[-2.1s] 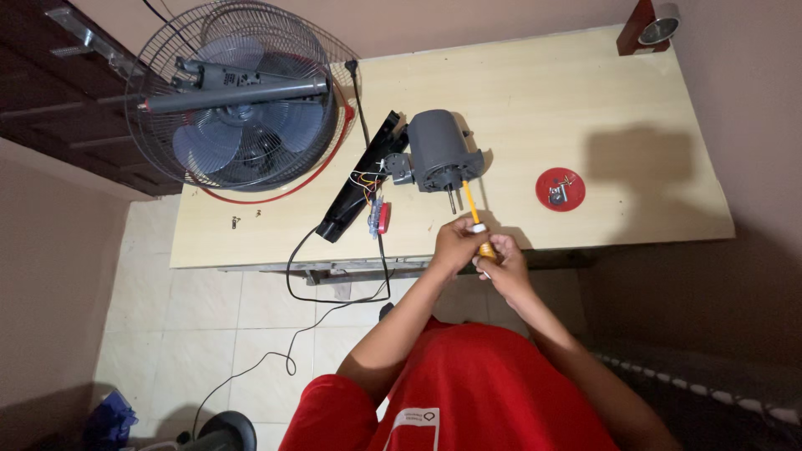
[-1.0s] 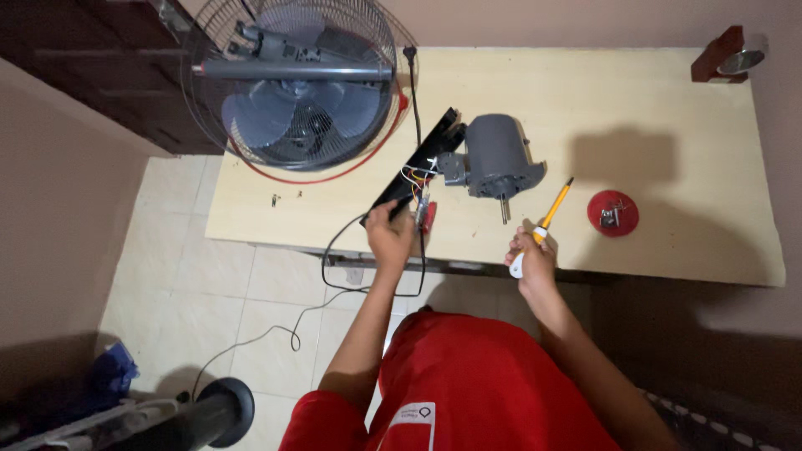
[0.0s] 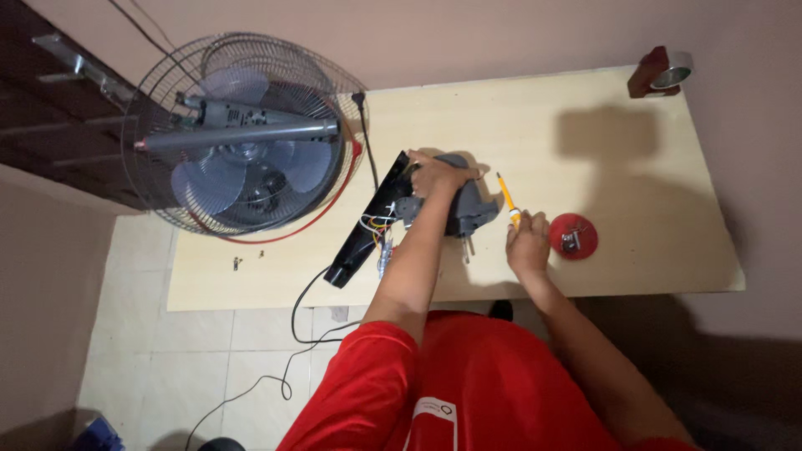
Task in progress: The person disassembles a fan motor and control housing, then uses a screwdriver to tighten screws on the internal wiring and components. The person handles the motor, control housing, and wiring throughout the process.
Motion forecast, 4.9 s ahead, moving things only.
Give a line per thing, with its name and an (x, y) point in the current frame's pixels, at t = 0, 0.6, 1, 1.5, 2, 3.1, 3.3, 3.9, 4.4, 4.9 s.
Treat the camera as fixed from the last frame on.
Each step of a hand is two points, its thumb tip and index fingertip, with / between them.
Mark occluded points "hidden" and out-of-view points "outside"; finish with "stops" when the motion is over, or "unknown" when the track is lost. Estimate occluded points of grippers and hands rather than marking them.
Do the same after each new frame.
grey fan motor: (461, 198) (444, 198) (440, 193) (434, 191) (452, 193) (471, 198) (473, 197) (475, 201) (472, 202) (469, 194)
left hand: (479, 173)/(402, 153) (458, 175)/(400, 160) (447, 169)/(391, 161) (455, 185)/(395, 169) (480, 210)/(421, 178) (499, 221)/(441, 176) (499, 220)/(444, 175) (501, 224)/(446, 181) (499, 224)/(441, 182) (498, 219)/(438, 176)
right hand: (509, 225)/(524, 208) (479, 230)/(483, 217) (474, 222)/(457, 227) (479, 220)/(454, 218) (483, 211)/(468, 203) (503, 217)/(469, 210) (509, 216)/(472, 209) (510, 216)/(476, 213) (508, 217)/(471, 214) (508, 220)/(467, 221)

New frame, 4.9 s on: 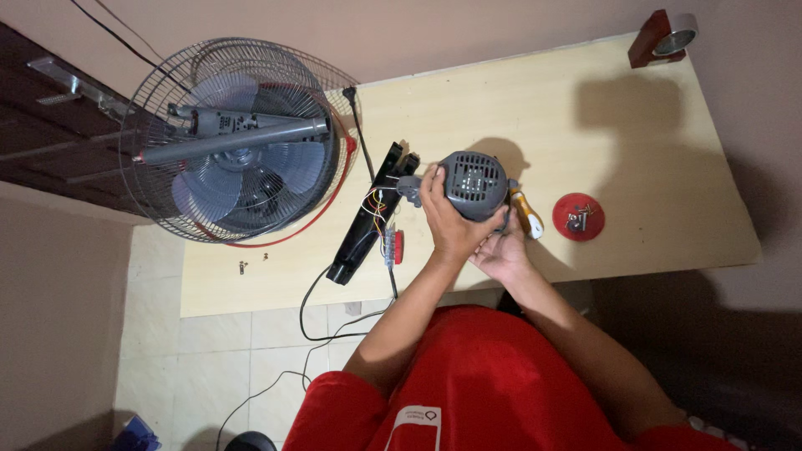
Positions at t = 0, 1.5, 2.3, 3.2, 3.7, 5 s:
yellow and white screwdriver: (518, 198) (518, 198) (518, 198) hidden hidden (512, 247)
grey fan motor: (474, 185) (479, 171) (480, 166) (479, 155) stops
left hand: (503, 210)/(439, 170) (502, 157)/(453, 127) (503, 152)/(452, 132) (356, 254)/(328, 242) (354, 284)/(333, 267) (346, 280)/(315, 266)
right hand: (516, 209)/(474, 212) (516, 180)/(474, 203) (511, 175)/(479, 199) (526, 161)/(480, 183) (533, 147)/(482, 172) (541, 248)/(542, 245)

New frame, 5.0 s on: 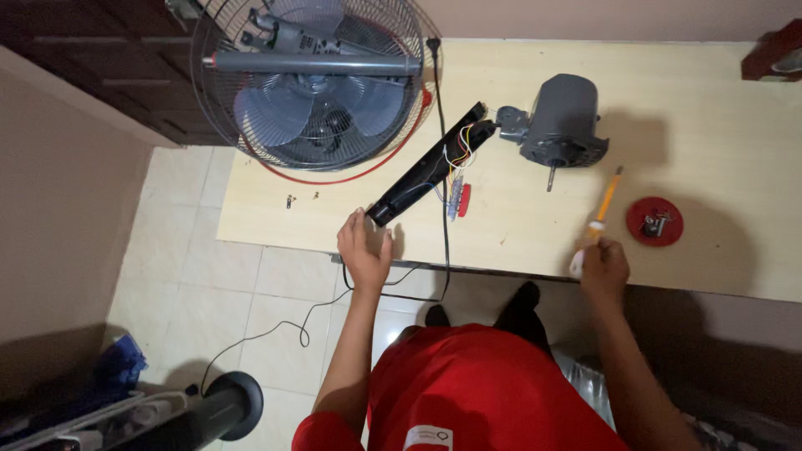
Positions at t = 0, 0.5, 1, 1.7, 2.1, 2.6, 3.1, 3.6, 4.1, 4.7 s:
yellow and white screwdriver: (595, 225) (479, 269) (469, 271) (498, 259) (504, 261) (511, 262) (504, 259) (462, 233) (462, 231) (451, 225)
small cable clamp: (289, 203) (289, 203) (289, 203) (289, 203) (274, 207) (275, 204) (387, 245) (421, 243) (431, 236) (431, 227)
left hand: (388, 230)/(360, 208) (438, 226)/(445, 209) (415, 237)/(419, 226) (293, 210)/(285, 207) (276, 204)/(273, 204) (271, 200)/(271, 200) (382, 244)/(388, 243) (418, 248)/(421, 245) (388, 239)/(373, 218) (401, 220)/(390, 201)
right hand: (591, 242)/(590, 240) (487, 290)/(472, 285) (466, 282)/(451, 268) (487, 266)/(475, 259) (494, 267)/(481, 261) (503, 267)/(489, 264) (473, 267)/(475, 262) (427, 246)/(434, 234) (436, 240)/(437, 229) (437, 233)/(436, 228)

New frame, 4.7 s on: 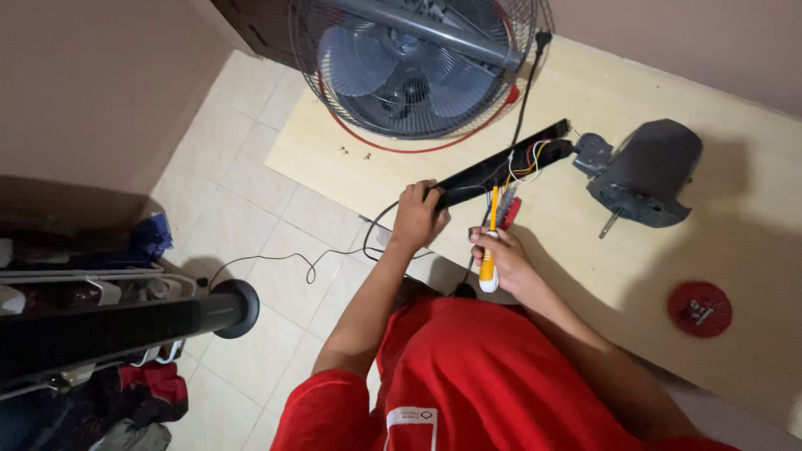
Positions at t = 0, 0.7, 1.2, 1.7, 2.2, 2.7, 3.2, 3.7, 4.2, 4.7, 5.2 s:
yellow and white screwdriver: (491, 236) (498, 240) (497, 240) (492, 242) (490, 242) (493, 238) (467, 214) (459, 207) (458, 207) (462, 208) (487, 221)
small cable clamp: (471, 232) (479, 236) (473, 235) (471, 236) (468, 237) (472, 232) (444, 211) (440, 208) (439, 207) (440, 207) hidden
left hand: (445, 216)/(441, 194) (446, 206)/(440, 205) (447, 207)/(444, 205) (444, 207)/(446, 203) (444, 206)/(447, 203) (436, 218)/(434, 197) (434, 222)/(426, 201) (433, 221)/(426, 200) (435, 221)/(426, 200) (435, 221)/(427, 199) (427, 220)/(414, 194)
right hand: (475, 241)/(476, 235) (483, 241)/(483, 237) (477, 243)/(474, 234) (472, 244)/(471, 237) (469, 243)/(468, 238) (474, 240)/(474, 233) (451, 216)/(452, 210) (444, 211)/(446, 207) (445, 208)/(446, 205) (446, 209)/(448, 204) (466, 222)/(470, 216)

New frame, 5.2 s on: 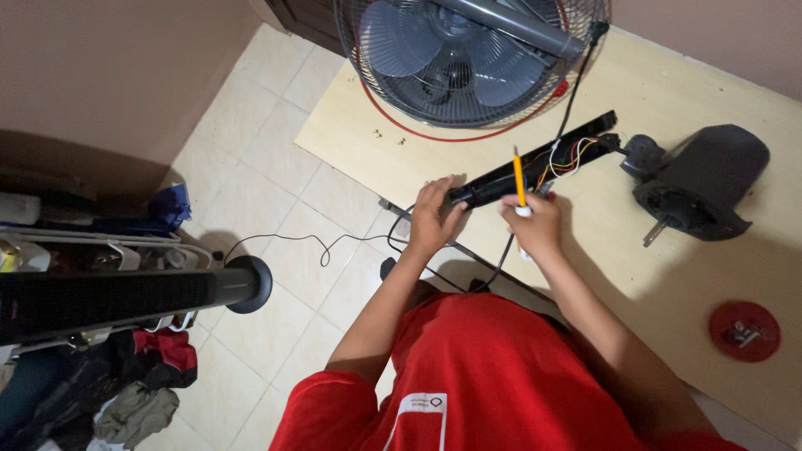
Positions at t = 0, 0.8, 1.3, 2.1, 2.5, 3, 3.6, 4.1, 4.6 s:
yellow and white screwdriver: (523, 209) (571, 285) (544, 277) (522, 268) (523, 269) (523, 269) (510, 274) (511, 249) (501, 235)
small screw: (378, 134) (375, 137) (430, 200) (495, 229) (495, 228) (496, 229) (478, 214) (472, 199) (467, 196)
left hand: (462, 203)/(451, 176) (379, 136)/(376, 137) (429, 200)/(434, 201) (483, 222)/(492, 220) (486, 224)/(496, 221) (487, 225)/(498, 224) (480, 224)/(488, 222) (470, 223)/(463, 214) (468, 211)/(456, 184)
right hand: (501, 209)/(505, 203) (553, 282)/(550, 272) (533, 276)/(527, 270) (523, 274)/(507, 271) (524, 273)/(508, 270) (523, 272)/(507, 274) (506, 295)/(513, 274) (518, 276)/(528, 258) (509, 256)/(513, 233)

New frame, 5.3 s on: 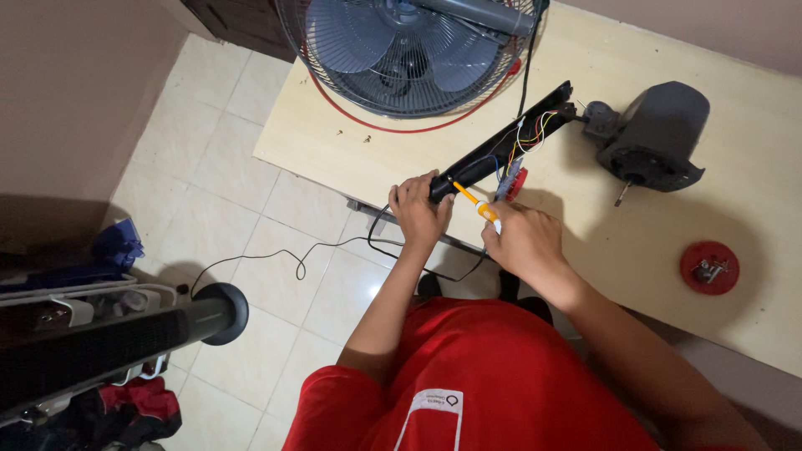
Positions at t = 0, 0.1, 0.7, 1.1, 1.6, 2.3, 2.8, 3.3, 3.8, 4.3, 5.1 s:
yellow and white screwdriver: (482, 208) (482, 208) (481, 208) (481, 205) (481, 194) stops
right hand: (491, 225)/(490, 209) (490, 225)/(489, 208) (487, 224)/(487, 207) (490, 226)/(486, 202) (486, 199)/(497, 184) (488, 210)/(491, 177) (489, 203)/(503, 171) (482, 197)/(499, 179) (495, 208)/(506, 181) (497, 211)/(508, 181) (484, 207)/(493, 180)

